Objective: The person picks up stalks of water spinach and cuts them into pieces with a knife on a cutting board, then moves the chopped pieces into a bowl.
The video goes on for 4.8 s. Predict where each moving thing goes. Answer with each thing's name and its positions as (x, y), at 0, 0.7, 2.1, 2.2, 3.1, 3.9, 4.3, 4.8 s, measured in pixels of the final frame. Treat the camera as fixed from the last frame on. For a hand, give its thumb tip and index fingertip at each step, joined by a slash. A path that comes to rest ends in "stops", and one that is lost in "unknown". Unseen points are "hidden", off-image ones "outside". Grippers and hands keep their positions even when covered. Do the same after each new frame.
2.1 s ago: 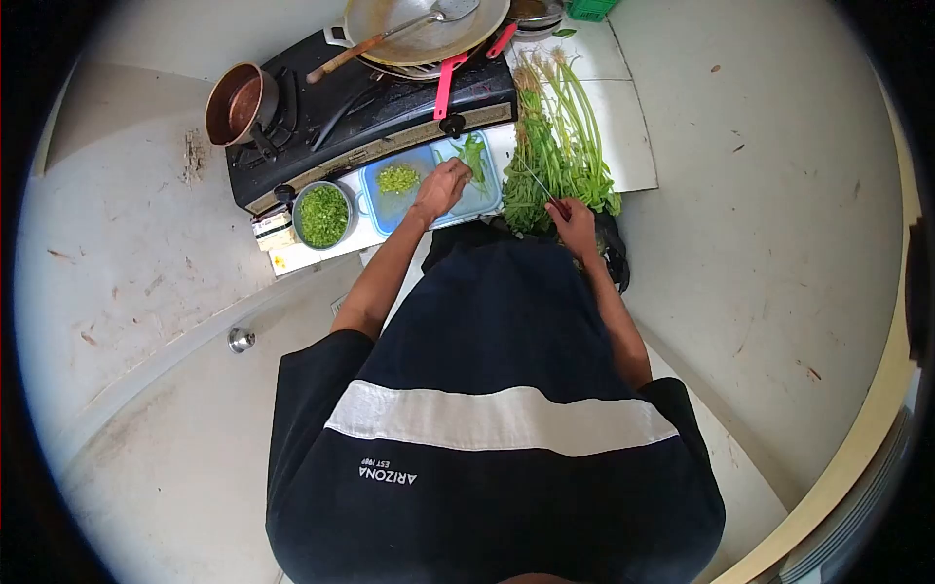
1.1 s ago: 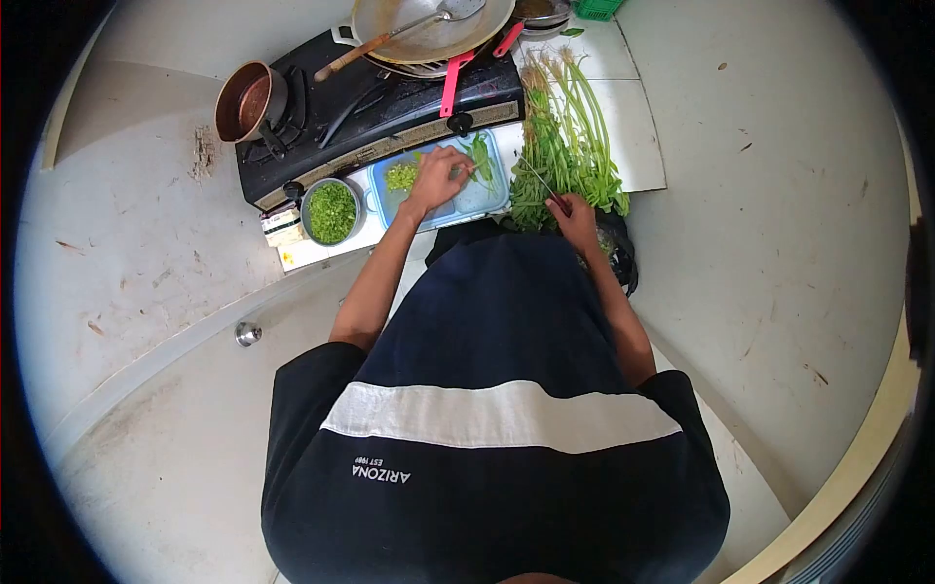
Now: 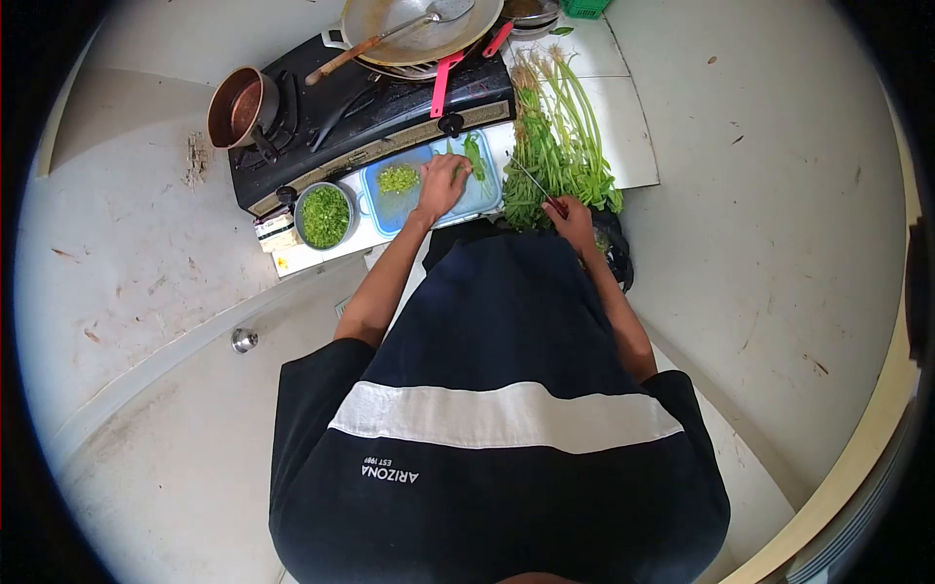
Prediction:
red-handled knife: (542, 190) (493, 153) (366, 177) (370, 176) (396, 193) (402, 211) stops
small bunch of water spinach stalks: (454, 169) (439, 192) (349, 233) (352, 226) (381, 213) stops
left hand: (467, 170)/(470, 165) (431, 174)/(438, 169) (358, 212)/(365, 215) (353, 208)/(364, 212) (376, 211)/(377, 209) stops
right hand: (545, 201)/(556, 205) (498, 174)/(505, 180) (365, 202)/(368, 196) (368, 203)/(371, 199) (405, 204)/(415, 200) (413, 222)/(422, 218) stops

